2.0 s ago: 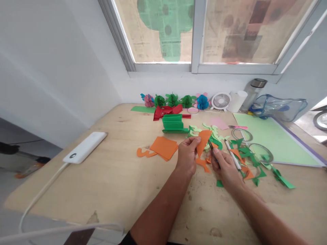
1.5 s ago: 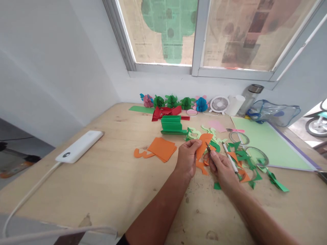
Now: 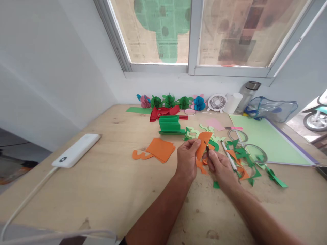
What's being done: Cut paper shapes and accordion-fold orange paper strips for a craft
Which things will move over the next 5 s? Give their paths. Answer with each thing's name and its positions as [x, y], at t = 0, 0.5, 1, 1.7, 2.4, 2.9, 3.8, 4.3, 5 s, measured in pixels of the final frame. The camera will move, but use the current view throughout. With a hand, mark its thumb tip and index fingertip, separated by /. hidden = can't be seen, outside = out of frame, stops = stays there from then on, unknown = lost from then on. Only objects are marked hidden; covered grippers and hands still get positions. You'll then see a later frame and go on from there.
orange paper cutout: [203, 143] [204, 143] [203, 144] [204, 144] [205, 145] [202, 144] [211, 151] [210, 152] [212, 157]
small thread snips: [208, 152] [209, 153] [209, 152] [209, 152] [210, 152] [210, 150] [225, 147] stops
right hand: [209, 149]/[204, 160] [209, 150]/[204, 160] [210, 150]/[204, 160] [209, 150]/[211, 164] [209, 150]/[211, 165] [210, 151]/[206, 160] [214, 149]/[216, 153] [215, 149]/[218, 155] [214, 149]/[221, 158]

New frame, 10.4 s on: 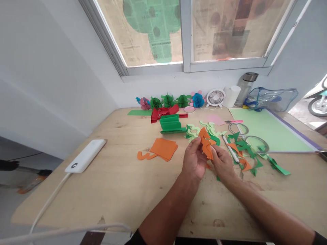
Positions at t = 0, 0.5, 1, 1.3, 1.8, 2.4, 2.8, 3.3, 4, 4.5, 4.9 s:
orange paper cutout: [206, 143] [202, 141] [211, 149] [207, 145] [211, 154] [213, 149] [214, 145] [215, 145] [216, 146] [211, 140] [213, 140]
small thread snips: [212, 148] [209, 146] [224, 141] [221, 140] [225, 138] [231, 136] [234, 136] [235, 136] [235, 136] [223, 142] [224, 140]
left hand: [201, 137]/[200, 141] [198, 136]/[197, 139] [208, 142]/[205, 145] [203, 138]/[201, 142] [214, 144]/[210, 148] [218, 147]/[213, 151] [220, 147]/[213, 150] [217, 144]/[214, 148] [217, 145]/[213, 149] [210, 142]/[209, 145] [214, 142]/[212, 146]
right hand: [208, 147]/[208, 157] [208, 146]/[212, 156] [215, 143]/[216, 148] [216, 140]/[217, 146] [216, 141]/[219, 148] [222, 138]/[223, 143] [223, 137]/[225, 142] [223, 137]/[226, 142] [224, 136]/[226, 142] [214, 143]/[213, 148] [215, 143]/[216, 149]

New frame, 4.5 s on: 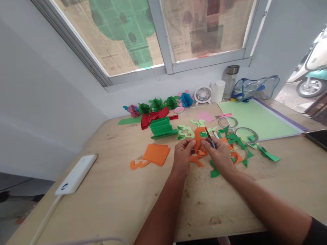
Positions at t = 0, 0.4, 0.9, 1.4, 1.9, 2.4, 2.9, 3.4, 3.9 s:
orange paper cutout: [198, 138] [201, 138] [203, 138] [195, 131] [189, 129] stops
small thread snips: [211, 139] [211, 136] [214, 135] [209, 132] [196, 144] [197, 144] stops
left hand: [197, 140]/[197, 144] [200, 141]/[200, 144] [201, 143]/[199, 147] [194, 138]/[194, 141] [189, 136]/[189, 140] stops
right hand: [202, 141]/[202, 146] [203, 141]/[205, 146] [204, 139]/[207, 144] [207, 136]/[204, 142] [196, 143]/[196, 153] stops

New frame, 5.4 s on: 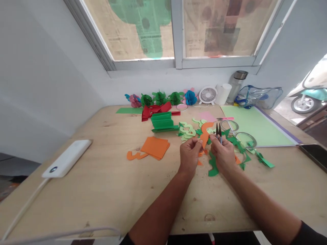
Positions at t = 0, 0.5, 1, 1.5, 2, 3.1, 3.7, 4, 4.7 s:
orange paper cutout: [205, 134] [208, 135] [207, 136] [205, 135] [192, 127] stops
small thread snips: [219, 133] [222, 132] [220, 134] [219, 134] [200, 143] stops
left hand: [203, 139]/[203, 145] [206, 141]/[206, 146] [204, 141]/[204, 144] [202, 140]/[202, 143] [190, 133]/[190, 136] stops
right hand: [211, 135]/[211, 139] [211, 135]/[214, 141] [210, 136]/[212, 141] [210, 136]/[212, 141] [200, 142]/[198, 153] stops

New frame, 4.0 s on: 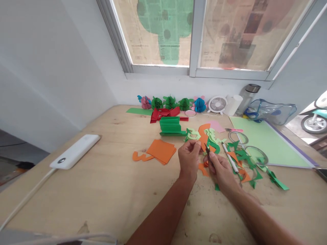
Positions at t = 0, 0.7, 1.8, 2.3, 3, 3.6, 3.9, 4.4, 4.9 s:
small thread snips: [208, 153] [209, 153] [210, 153] [211, 151] [210, 151] [211, 152] [211, 152] [211, 152] [221, 147]
right hand: [209, 152]/[205, 162] [210, 152]/[205, 163] [210, 152]/[206, 163] [211, 151]/[207, 164] [210, 151]/[206, 163] [211, 152]/[207, 163] [211, 152]/[207, 163] [210, 152]/[208, 162] [217, 149]/[221, 161]

